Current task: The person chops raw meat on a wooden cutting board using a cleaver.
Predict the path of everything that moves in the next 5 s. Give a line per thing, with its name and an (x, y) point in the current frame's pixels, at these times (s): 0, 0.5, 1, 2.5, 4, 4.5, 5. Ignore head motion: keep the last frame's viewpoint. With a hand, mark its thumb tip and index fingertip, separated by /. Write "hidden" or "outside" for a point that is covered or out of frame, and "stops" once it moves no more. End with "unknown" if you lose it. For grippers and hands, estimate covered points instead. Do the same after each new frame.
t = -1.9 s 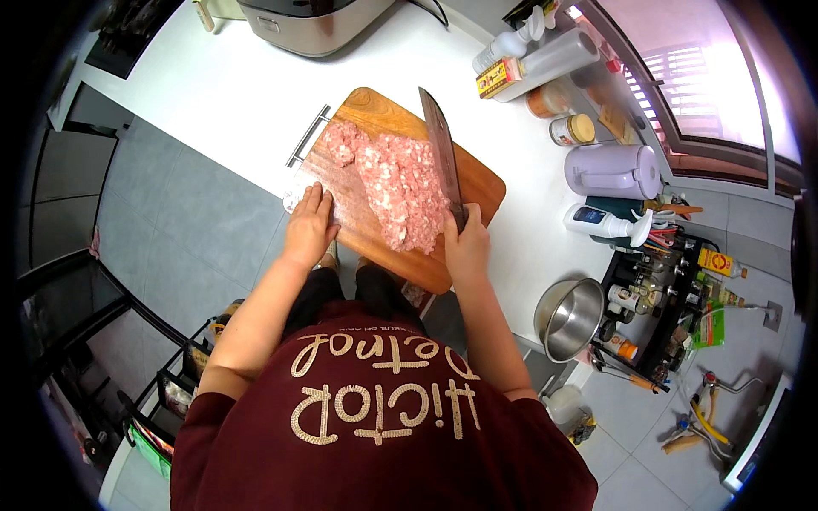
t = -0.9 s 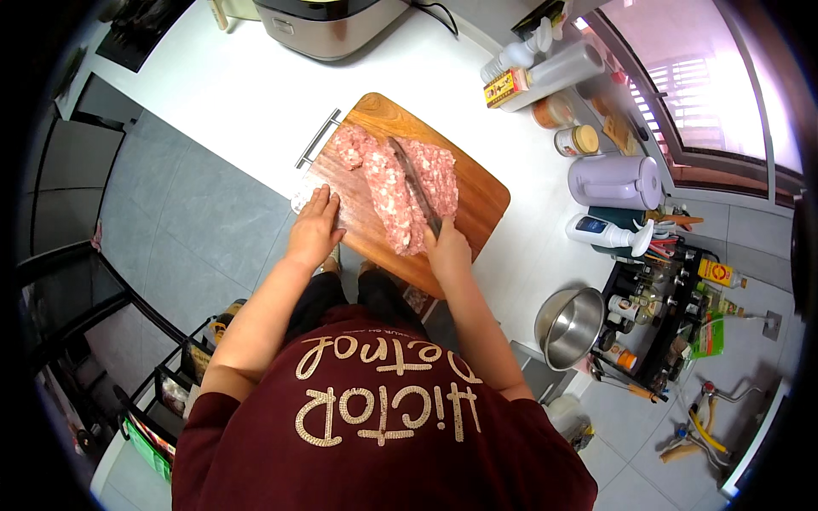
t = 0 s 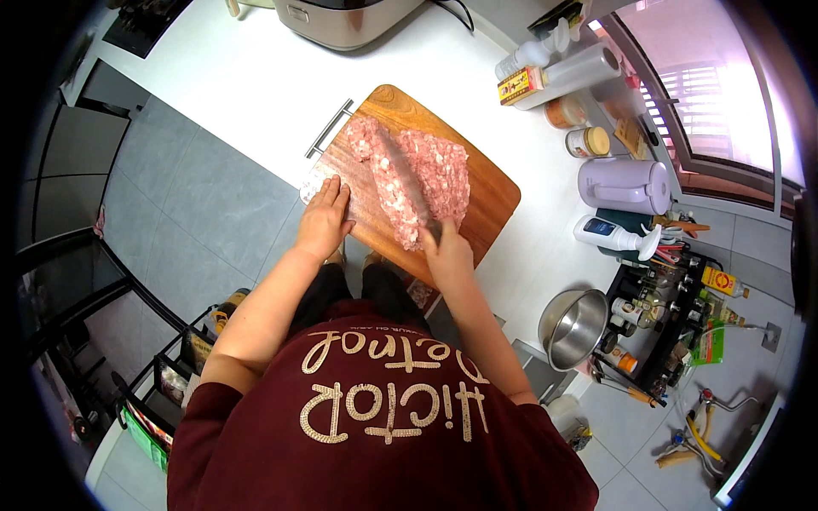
steel cleaver with dark handle: (406, 179) (414, 179) (449, 176) (444, 177) (427, 164) (431, 171) (430, 176)
right hand: (423, 228)/(439, 226) (434, 231)/(452, 223) (456, 219)/(469, 221) (451, 221)/(464, 222) (439, 209)/(457, 210) stops

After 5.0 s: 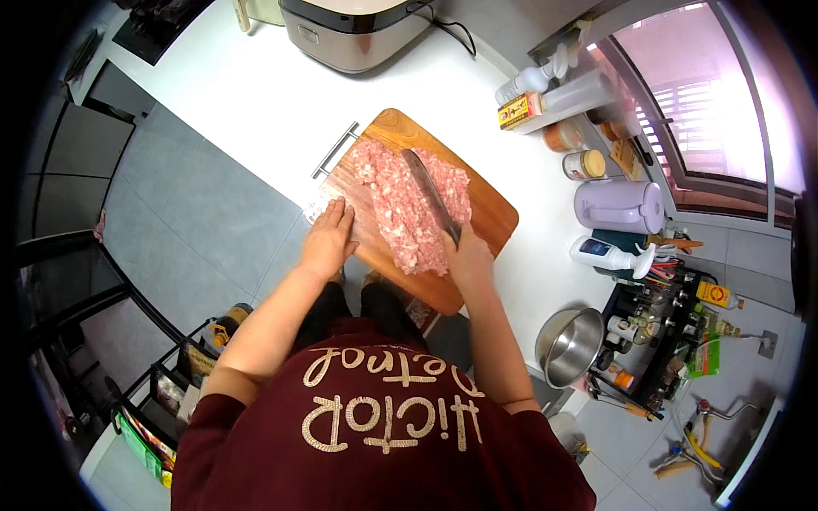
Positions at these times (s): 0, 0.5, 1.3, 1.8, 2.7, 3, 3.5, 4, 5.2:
steel cleaver with dark handle: (429, 193) (425, 189) (416, 196) (408, 200) (416, 202) (417, 202) (425, 194) (445, 197) (443, 196)
right hand: (443, 229)/(461, 229) (441, 229)/(458, 228) (432, 237)/(449, 236) (427, 250)/(443, 247) (432, 255)/(447, 249) (432, 252)/(450, 249) (439, 248)/(455, 242) (455, 241)/(469, 241) (447, 251)/(462, 248)

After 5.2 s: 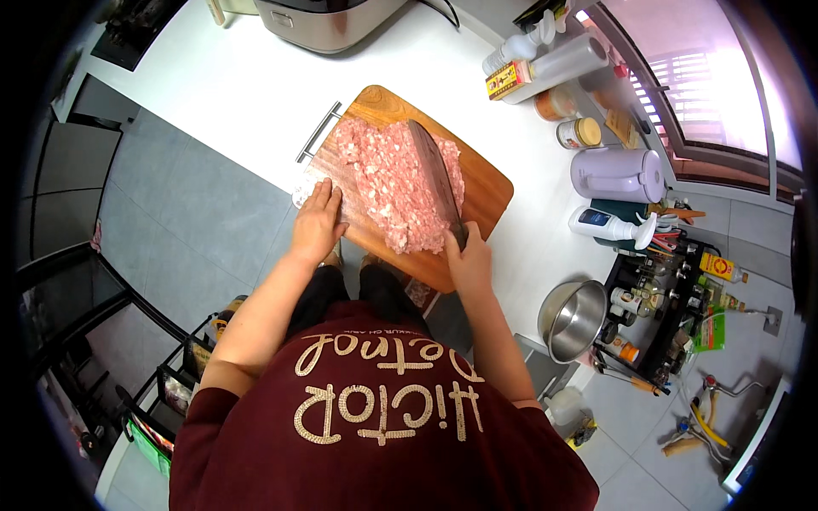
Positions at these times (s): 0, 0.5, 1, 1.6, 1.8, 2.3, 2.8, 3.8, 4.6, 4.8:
steel cleaver with dark handle: (436, 178) (377, 255) (400, 211) (455, 173) (436, 185) (462, 196) (451, 204) (417, 193) (383, 173) (387, 156)
left hand: (342, 225)/(338, 190) (314, 207)/(331, 186) (315, 208)/(329, 187) (330, 220)/(334, 190) (328, 222)/(333, 192) (328, 220)/(334, 189) (327, 215)/(332, 185) (321, 211)/(333, 192) stops
right hand: (443, 234)/(458, 230) (416, 289)/(431, 279) (430, 252)/(448, 247) (452, 234)/(464, 230) (447, 238)/(462, 233) (456, 250)/(466, 248) (454, 255)/(466, 254) (416, 243)/(432, 245) (371, 217)/(390, 226) (368, 213)/(387, 222)

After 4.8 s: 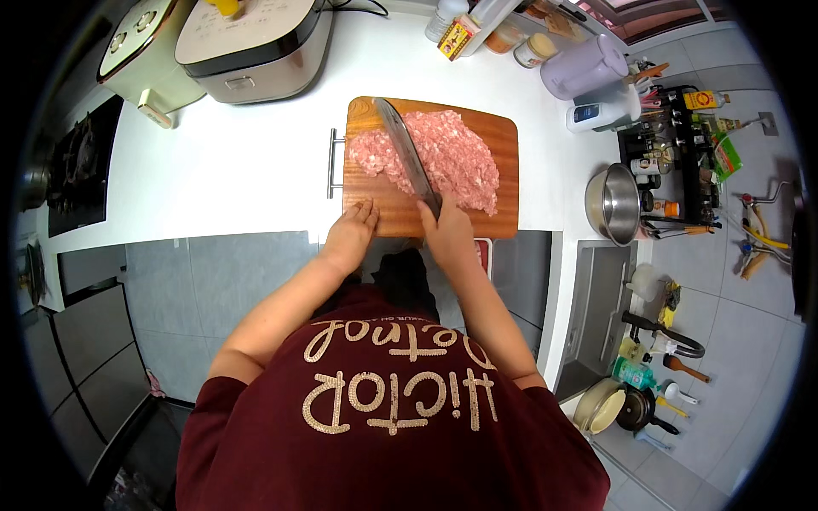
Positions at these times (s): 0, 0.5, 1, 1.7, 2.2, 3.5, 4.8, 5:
steel cleaver with dark handle: (405, 151) (416, 164) (417, 163) (436, 155) (423, 157) (433, 160) (365, 166) (381, 156)
left hand: (369, 228)/(374, 207) (370, 227)/(374, 207) (370, 227)/(374, 206) (369, 228)/(375, 207) (370, 229)/(375, 207) (368, 228)/(373, 208) (362, 244)/(368, 231) (361, 243)/(369, 230)
right hand: (418, 206)/(437, 205) (429, 207)/(446, 206) (427, 207)/(444, 206) (443, 196)/(458, 198) (433, 197)/(448, 198) (447, 201)/(460, 201) (378, 213)/(392, 212) (393, 204)/(407, 203)

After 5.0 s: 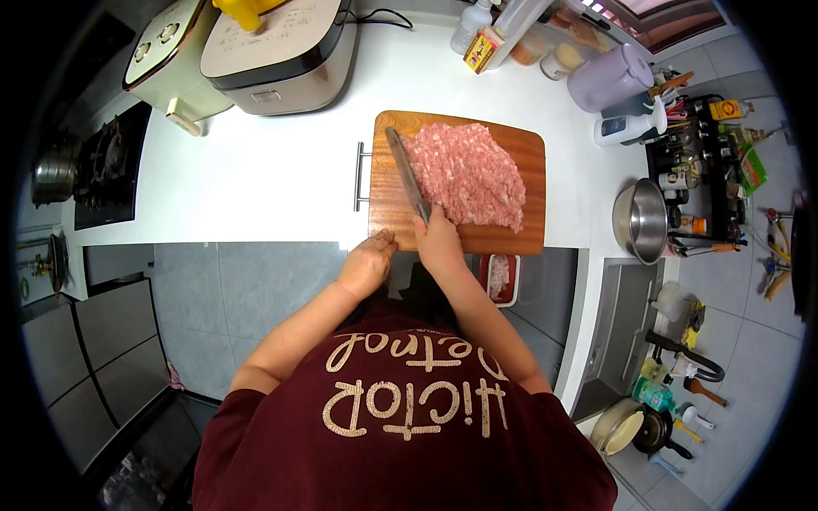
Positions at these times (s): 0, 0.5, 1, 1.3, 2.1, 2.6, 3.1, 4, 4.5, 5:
steel cleaver with dark handle: (406, 171) (460, 188) (489, 130) (470, 144) (467, 166) (458, 144) (444, 165) (460, 160) (460, 162) (465, 142)
left hand: (386, 256)/(394, 244) (387, 254)/(395, 241) (392, 254)/(395, 224) (388, 247)/(392, 222) (388, 245)/(393, 223) (394, 246)/(394, 217) (398, 243)/(393, 209) stops
right hand: (417, 219)/(432, 218) (468, 231)/(466, 240) (485, 201)/(492, 194) (477, 198)/(489, 192) (474, 203)/(487, 205) (465, 204)/(476, 203) (459, 206)/(473, 205) (470, 204)/(484, 203) (469, 201)/(481, 201) (477, 194)/(492, 192)

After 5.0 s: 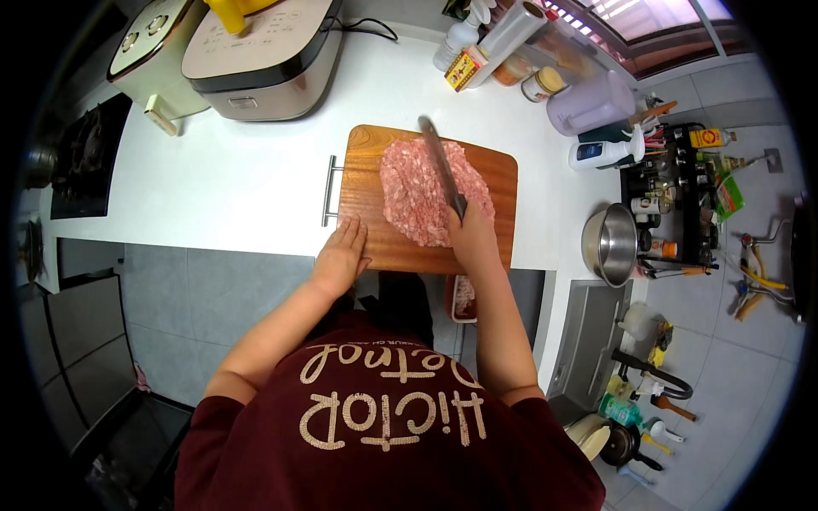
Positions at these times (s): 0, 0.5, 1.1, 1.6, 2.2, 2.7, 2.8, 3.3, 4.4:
steel cleaver with dark handle: (440, 162) (434, 179) (427, 154) (424, 165) (430, 185) (416, 190) (428, 206) (418, 189) (434, 192)
right hand: (447, 215)/(462, 214) (445, 217)/(458, 216) (438, 205)/(453, 207) (436, 211)/(451, 212) (456, 226)/(470, 219) (450, 227)/(462, 218) (463, 240)/(475, 231) (428, 232)/(442, 229) (439, 233)/(451, 231)

